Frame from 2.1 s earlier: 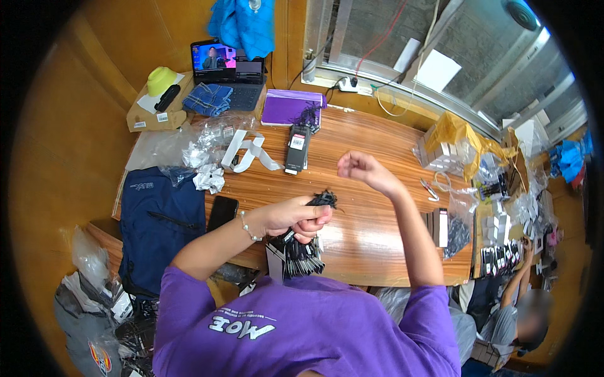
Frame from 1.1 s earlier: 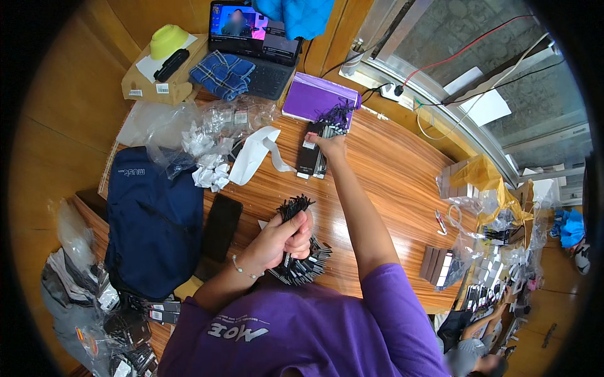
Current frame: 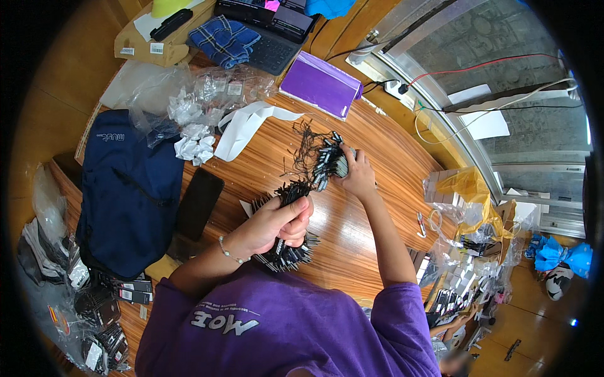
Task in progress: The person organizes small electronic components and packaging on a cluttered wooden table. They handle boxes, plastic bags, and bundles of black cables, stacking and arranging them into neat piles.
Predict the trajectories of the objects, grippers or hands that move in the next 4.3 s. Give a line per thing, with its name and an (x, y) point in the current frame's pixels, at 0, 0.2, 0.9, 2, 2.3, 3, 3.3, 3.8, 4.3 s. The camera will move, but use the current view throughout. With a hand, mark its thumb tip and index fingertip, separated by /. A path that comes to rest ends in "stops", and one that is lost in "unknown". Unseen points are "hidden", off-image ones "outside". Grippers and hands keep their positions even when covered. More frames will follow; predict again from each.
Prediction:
large bunch of black stringed hang tags: (285, 240) (283, 241) (290, 242) (304, 230) (304, 224) stops
stack of black stringed hang tags: (332, 162) (331, 161) (405, 173) (386, 184) (396, 198) (409, 162) (394, 160) (375, 235) (394, 281)
left hand: (305, 195)/(300, 220) (304, 195)/(300, 220) (311, 185)/(309, 210) (318, 162)/(324, 170) (327, 165)/(316, 178) (323, 163)/(313, 179) (307, 175)/(348, 162) (290, 157)/(328, 167) (338, 156)/(333, 183)
right hand: (336, 177)/(346, 147) (335, 177)/(345, 149) (406, 184)/(395, 148) (372, 169)/(348, 131) (394, 189)/(362, 141) (401, 132)/(372, 113) (385, 124)/(366, 112) (382, 229)/(353, 176) (391, 277)/(381, 224)

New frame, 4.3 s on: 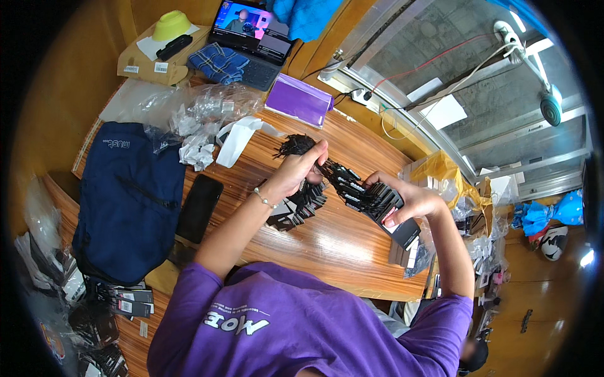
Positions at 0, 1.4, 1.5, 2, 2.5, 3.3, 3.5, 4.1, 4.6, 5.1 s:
large bunch of black stringed hang tags: (298, 200) (323, 199) (322, 197) (320, 197) (323, 200) (318, 190) (323, 186) (355, 194) (362, 204) (345, 225)
stack of black stringed hang tags: (387, 211) (404, 146) (401, 133) (399, 175) (406, 163) (397, 208) (384, 220) (392, 205) (385, 230) (370, 247)
left hand: (322, 139)/(321, 163) (329, 137)/(341, 149) (326, 138)/(345, 144) (318, 149)/(344, 146) (332, 157)/(350, 143) (354, 136)/(350, 151) (385, 144)/(372, 153) (441, 179)/(418, 172) (433, 193)/(429, 177) (416, 206)/(411, 191)
right hand: (385, 228)/(365, 189) (401, 110)/(387, 113) (394, 95)/(382, 101) (387, 149)/(373, 156) (386, 157)/(375, 160) (390, 204)/(374, 192) (386, 225)/(374, 189) (360, 212)/(402, 194) (410, 245)/(445, 203) (423, 215)/(446, 206)

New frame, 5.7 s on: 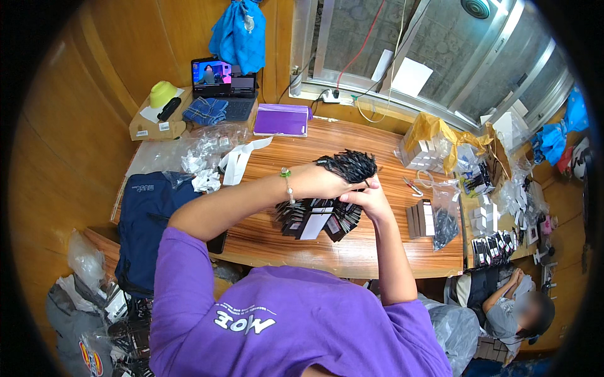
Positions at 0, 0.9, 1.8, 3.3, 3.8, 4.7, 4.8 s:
large bunch of black stringed hang tags: (323, 205) (338, 208) (323, 199) (313, 223) (312, 222) (308, 223) (307, 227)
left hand: (369, 187)/(364, 182) (369, 193)/(380, 186) (353, 171)/(382, 139) (331, 195)/(336, 194) (335, 175)/(329, 186) (309, 199)/(308, 198) (310, 201)/(310, 200)
right hand: (340, 199)/(345, 168) (368, 205)/(348, 171) (363, 162)/(340, 138) (318, 199)/(307, 197) (318, 200)/(318, 204) (315, 203)/(308, 207) (313, 204)/(307, 208)

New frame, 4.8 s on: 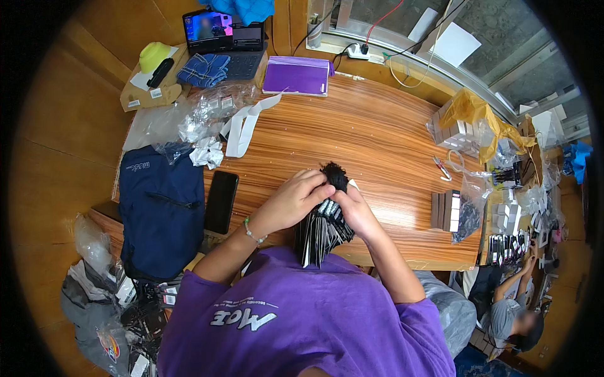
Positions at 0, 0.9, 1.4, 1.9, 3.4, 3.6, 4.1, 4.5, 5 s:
large bunch of black stringed hang tags: (323, 217) (322, 213) (321, 213) (322, 206) (322, 212) (319, 213) (320, 211) (321, 210) (321, 204)
left hand: (329, 188)/(328, 182) (329, 167)/(342, 172) (323, 162)/(336, 169) (317, 133)/(324, 149) (312, 194)/(316, 183) (318, 178)/(326, 176) (320, 164)/(335, 173) (326, 163)/(342, 173) (332, 169)/(338, 179)
right hand: (332, 190)/(324, 192) (322, 187)/(313, 190) (323, 185)/(315, 189) (324, 181)/(316, 185) (325, 182)/(315, 186) (322, 183)/(314, 187) (323, 186)/(315, 192) (324, 182)/(315, 187) (323, 191)/(327, 186)

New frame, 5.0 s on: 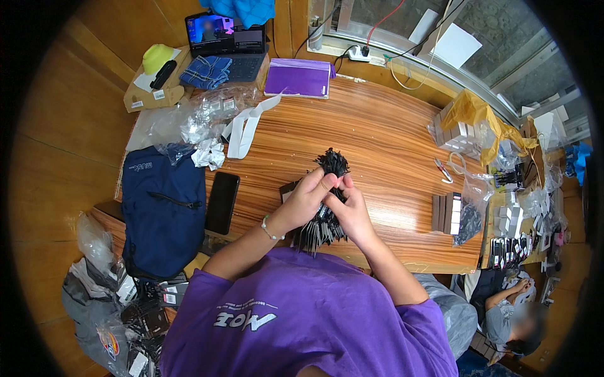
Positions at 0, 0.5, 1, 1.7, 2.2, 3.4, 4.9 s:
large bunch of black stringed hang tags: (321, 209) (319, 208) (320, 208) (302, 208) (292, 217) (296, 221) (305, 211)
thin rubber band: hidden hidden hidden hidden hidden (315, 139) (330, 189)
left hand: (331, 174)/(337, 184) (339, 176)/(336, 190) (337, 171)/(335, 186) (336, 213)/(331, 224) (322, 228)/(321, 245) (293, 179)/(302, 195) (330, 172)/(323, 184)
right hand: (323, 196)/(327, 191) (325, 205)/(335, 192) (334, 202)/(335, 184) (291, 154)/(286, 155) (238, 167)/(237, 166) (309, 143)/(312, 144) (343, 190)/(328, 194)

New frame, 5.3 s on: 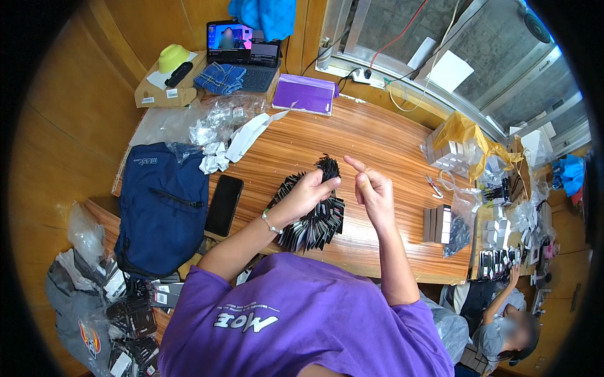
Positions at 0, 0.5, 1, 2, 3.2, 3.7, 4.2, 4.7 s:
thin rubber band: (351, 175) (337, 178) (342, 178) (344, 179) (361, 172) (351, 179) (356, 181) (362, 172)
left hand: (340, 179)/(332, 190) (342, 186)/(339, 191) (343, 189)/(338, 194) (348, 192)/(336, 197) (350, 195)/(340, 200) (353, 198)/(344, 198) (354, 199)/(344, 199) (353, 200)/(339, 202)
right hand: (351, 176)/(342, 174) (340, 179)/(341, 179) (344, 181)/(343, 179) (347, 177)/(350, 177) (355, 180)/(355, 176) (354, 181)/(354, 180) (358, 185)/(358, 181) (364, 175)/(364, 169)

